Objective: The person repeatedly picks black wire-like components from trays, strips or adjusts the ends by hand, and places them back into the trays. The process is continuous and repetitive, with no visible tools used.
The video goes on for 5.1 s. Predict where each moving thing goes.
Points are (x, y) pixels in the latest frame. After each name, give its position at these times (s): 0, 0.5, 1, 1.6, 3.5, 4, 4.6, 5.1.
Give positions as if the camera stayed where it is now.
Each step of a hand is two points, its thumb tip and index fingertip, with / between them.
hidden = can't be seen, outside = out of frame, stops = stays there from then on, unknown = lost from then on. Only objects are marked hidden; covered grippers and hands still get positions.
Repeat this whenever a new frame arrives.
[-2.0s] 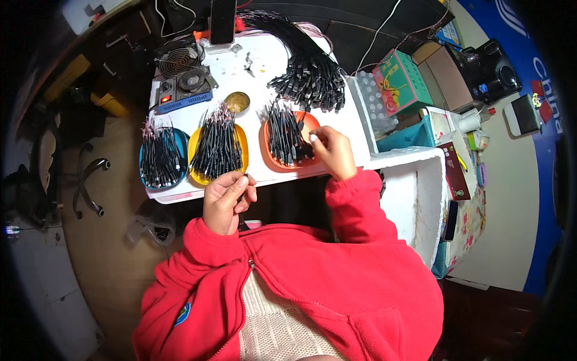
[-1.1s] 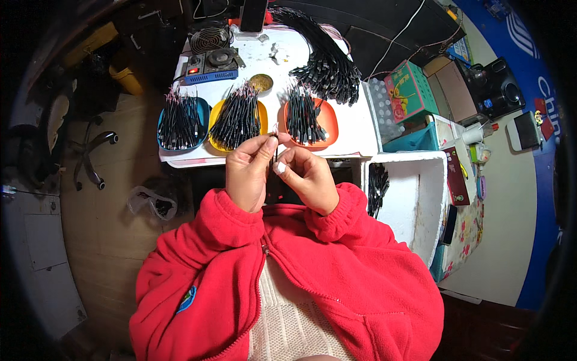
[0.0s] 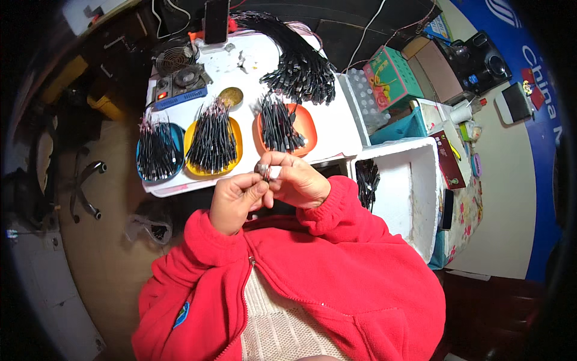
bunch of black cables with stripped ends: (266, 179) (251, 168) (239, 151) (217, 176) (266, 192) (270, 196) stops
left hand: (266, 184)/(274, 187) (253, 170)/(260, 176) (238, 120)/(250, 127) (213, 184)/(219, 177) (256, 190)/(268, 195) (264, 198)/(275, 203) (269, 203)/(279, 206) (268, 204)/(277, 205)
right hand: (277, 172)/(265, 172) (309, 79)/(309, 89) (247, 205)/(257, 201) (252, 118)/(236, 115) (280, 181)/(277, 179) (282, 181)/(268, 182) (277, 185)/(267, 175) (273, 185)/(264, 173)

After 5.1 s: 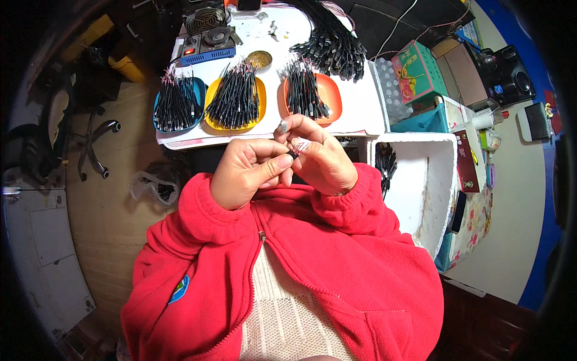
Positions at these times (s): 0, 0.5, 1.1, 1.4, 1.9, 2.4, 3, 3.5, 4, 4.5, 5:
bunch of black cables with stripped ends: (292, 155) (290, 153) (287, 158) (290, 157) (283, 160) (289, 164) (287, 162) (288, 171) (282, 174) (271, 172) (283, 173)
left hand: (287, 159)/(296, 163) (286, 156)/(295, 160) (283, 160)/(289, 164) (285, 160)/(290, 165) (277, 163)/(282, 173) (281, 175)/(285, 165) (278, 170)/(283, 162) (282, 178)/(284, 172) (276, 176)/(281, 176) (259, 173)/(271, 168) (275, 176)/(279, 170)
right hand: (296, 141)/(287, 128) (293, 142)/(290, 129) (289, 146)/(296, 156) (298, 141)/(298, 156) (303, 164)/(300, 145) (300, 164)/(297, 166) (292, 163)/(292, 165) (299, 172)/(302, 164) (294, 177)/(292, 166) (302, 174)/(305, 152) (296, 168)/(289, 169)

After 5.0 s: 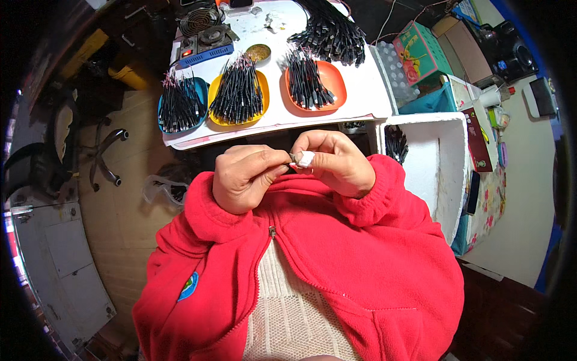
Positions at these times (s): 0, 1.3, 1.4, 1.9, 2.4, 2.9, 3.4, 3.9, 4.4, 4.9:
bunch of black cables with stripped ends: (290, 162) (293, 168) (292, 169) (285, 164) (255, 52) (250, 58) (247, 52) (222, 43) (249, 60) (247, 47)
left hand: (282, 166)/(286, 160) (285, 172)/(294, 166) (284, 174)/(291, 167) (278, 166)/(287, 159) (251, 50)/(254, 47) (250, 61)/(252, 59) (248, 52)/(247, 50) (229, 43)/(229, 38) (250, 59)/(249, 59) (249, 47)/(250, 45)
right hand: (303, 156)/(296, 158) (302, 169)/(305, 161) (301, 171)/(302, 163) (297, 164)/(296, 156) (283, 153)/(279, 153) (284, 151)/(278, 152) (286, 150)/(282, 151) stops

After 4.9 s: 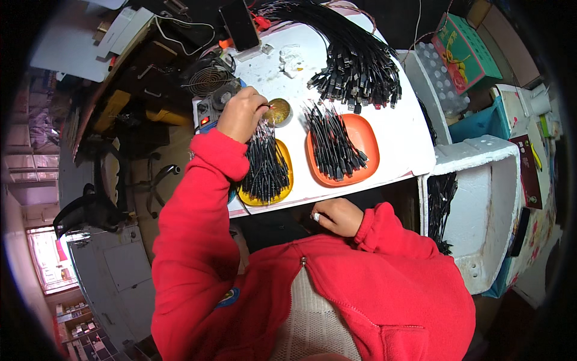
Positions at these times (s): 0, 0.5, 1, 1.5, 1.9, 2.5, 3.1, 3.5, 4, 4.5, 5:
bunch of black cables with stripped ends: (262, 108) (211, 106) (217, 101) (220, 100) (215, 153) (453, 215) (435, 184) hidden hidden hidden hidden
bunch of short black cables: hidden hidden hidden hidden hidden hidden hidden hidden (219, 169) (227, 189) (265, 228)
left hand: (264, 108)/(264, 104) (214, 102)/(214, 98) (216, 100)/(217, 95) (219, 100)/(219, 97) (215, 119)/(211, 113) (259, 250)/(264, 178) (234, 186)/(234, 173) (218, 168)/(215, 167) (218, 158)/(214, 162) (221, 180)/(230, 177) (248, 205)/(258, 203)

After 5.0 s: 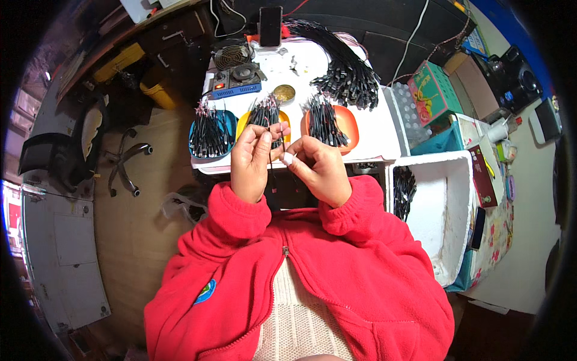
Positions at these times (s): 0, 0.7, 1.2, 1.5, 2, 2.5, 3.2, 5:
bunch of short black cables: (271, 161) (293, 151) (296, 149) (298, 159) (302, 160) (299, 154) (291, 164) (309, 154)
short black cable: hidden hidden hidden hidden hidden hidden (332, 123) (315, 148)
left hand: (265, 133)/(273, 135) (289, 149)/(292, 149) (289, 152)/(297, 147) (289, 160)/(300, 161) (297, 167)/(303, 159) (297, 156)/(302, 152) (293, 149)/(297, 147) (303, 150)/(309, 149)
right hand: (286, 156)/(291, 157) (307, 150)/(308, 148) (311, 146)/(306, 142) (309, 148)/(304, 146) (311, 149)/(309, 149) (334, 119)/(335, 121) (335, 117)/(338, 120) (317, 146)/(314, 142)

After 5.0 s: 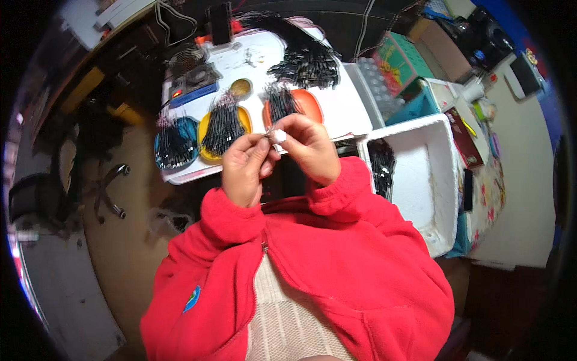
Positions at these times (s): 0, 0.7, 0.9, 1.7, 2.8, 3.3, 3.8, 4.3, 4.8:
bunch of short black cables: (269, 144) (259, 151) (262, 151) (251, 142) (268, 140) (272, 144) (254, 143) (256, 147) (251, 143)
short black cable: (273, 137) (461, 120) hidden hidden hidden hidden hidden hidden hidden
left hand: (261, 142)/(268, 140) (258, 138)/(262, 137) (259, 138)/(264, 138) (242, 125)/(250, 122) (262, 143)/(268, 136) (268, 145)/(276, 145) (257, 143)/(262, 146) (257, 144)/(264, 147) (249, 134)/(257, 137)
right hand: (275, 135)/(271, 132) (470, 120)/(467, 121) (378, 106)/(376, 101) (272, 149)/(274, 149) (279, 131)/(276, 132) (279, 137)/(271, 132) (304, 48)/(312, 51) (305, 48)/(313, 47) (305, 47)/(311, 44)

